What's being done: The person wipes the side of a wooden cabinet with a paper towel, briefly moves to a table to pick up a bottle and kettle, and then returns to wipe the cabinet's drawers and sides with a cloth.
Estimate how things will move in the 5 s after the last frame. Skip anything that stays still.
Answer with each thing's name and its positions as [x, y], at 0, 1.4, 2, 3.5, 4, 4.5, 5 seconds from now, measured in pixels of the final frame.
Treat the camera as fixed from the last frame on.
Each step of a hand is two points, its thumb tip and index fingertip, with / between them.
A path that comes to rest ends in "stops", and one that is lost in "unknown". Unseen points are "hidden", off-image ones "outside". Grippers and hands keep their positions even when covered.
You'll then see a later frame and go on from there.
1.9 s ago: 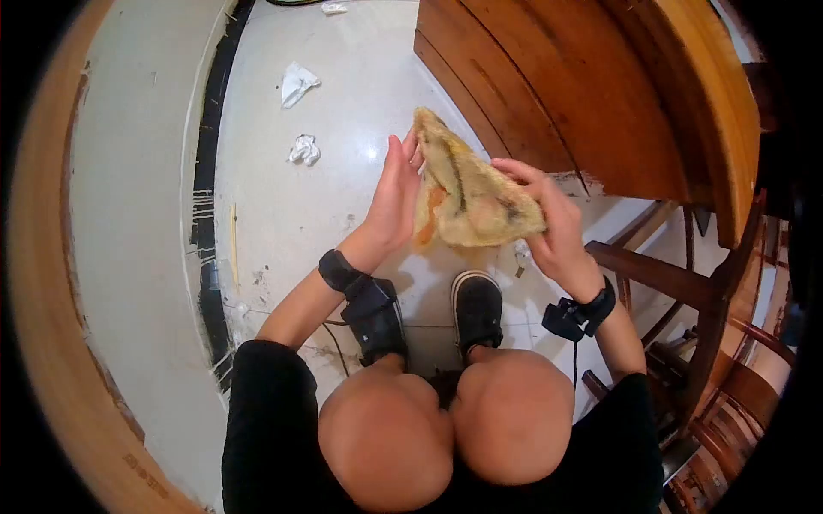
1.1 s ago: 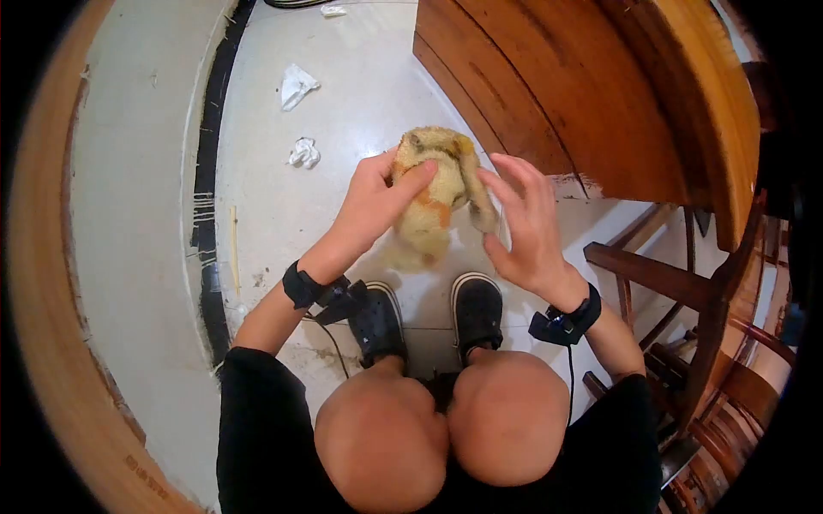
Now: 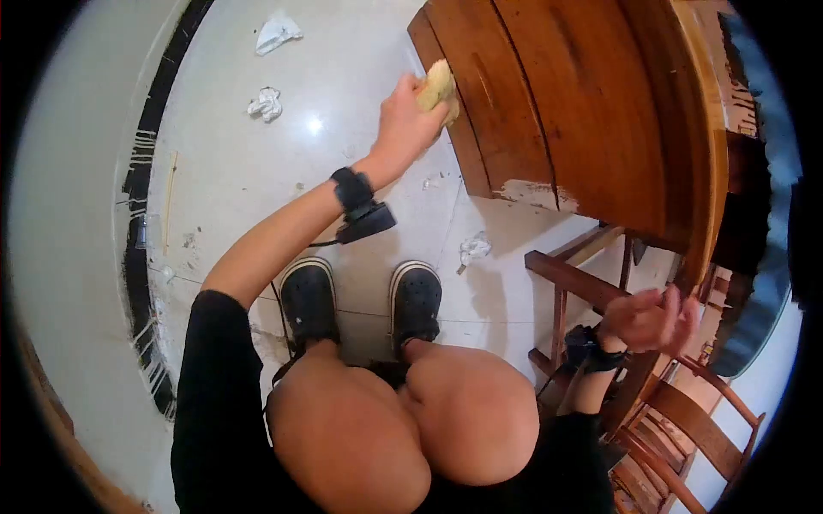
yellow cleaning cloth: [437, 90] [738, 172] [513, 109] [522, 189] [522, 180] stops
right hand: [662, 293]/[677, 294] [702, 258]/[714, 227] [690, 246]/[722, 240] stops

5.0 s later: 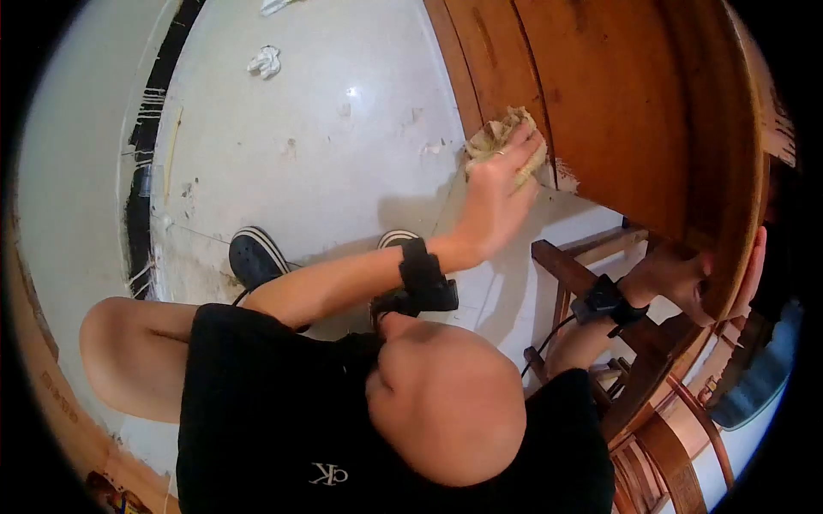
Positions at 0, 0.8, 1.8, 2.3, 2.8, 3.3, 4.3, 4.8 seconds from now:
yellow cleaning cloth: [507, 145] [495, 124] [480, 72] [472, 39] [500, 129] [500, 147] [494, 131] [505, 100]
left hand: [529, 177]/[532, 138] [500, 126]/[498, 106] [499, 83]/[491, 59] [474, 40]/[470, 18] [499, 132]/[493, 104] [500, 155]/[502, 117] [500, 143]/[500, 110] [509, 103]/[506, 60]
right hand: [715, 257]/[760, 257] [705, 243]/[761, 267] [550, 169]/[615, 171] [549, 172]/[602, 163] [550, 170]/[616, 175] [552, 168]/[616, 171] [551, 168]/[615, 171] [552, 172]/[617, 179]

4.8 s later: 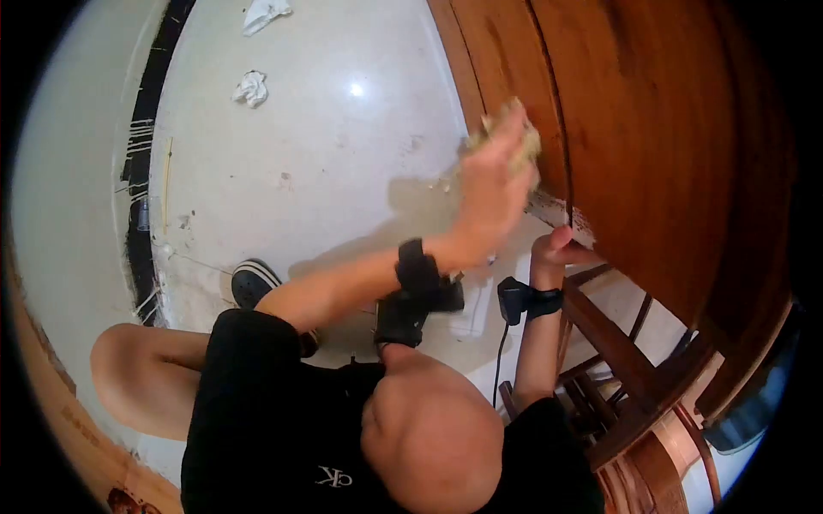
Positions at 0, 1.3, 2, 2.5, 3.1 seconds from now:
yellow cleaning cloth: [509, 145] [522, 113] [528, 27] [471, 32] [438, 5]
left hand: [513, 148]/[511, 97] [544, 154]/[520, 80] [563, 88]/[541, 4] [492, 53]/[486, 7] [455, 22]/outside
right hand: [557, 223]/[626, 227] [559, 223]/[631, 226] [562, 227]/[627, 228] [555, 229]/[619, 238] [543, 230]/[597, 222]

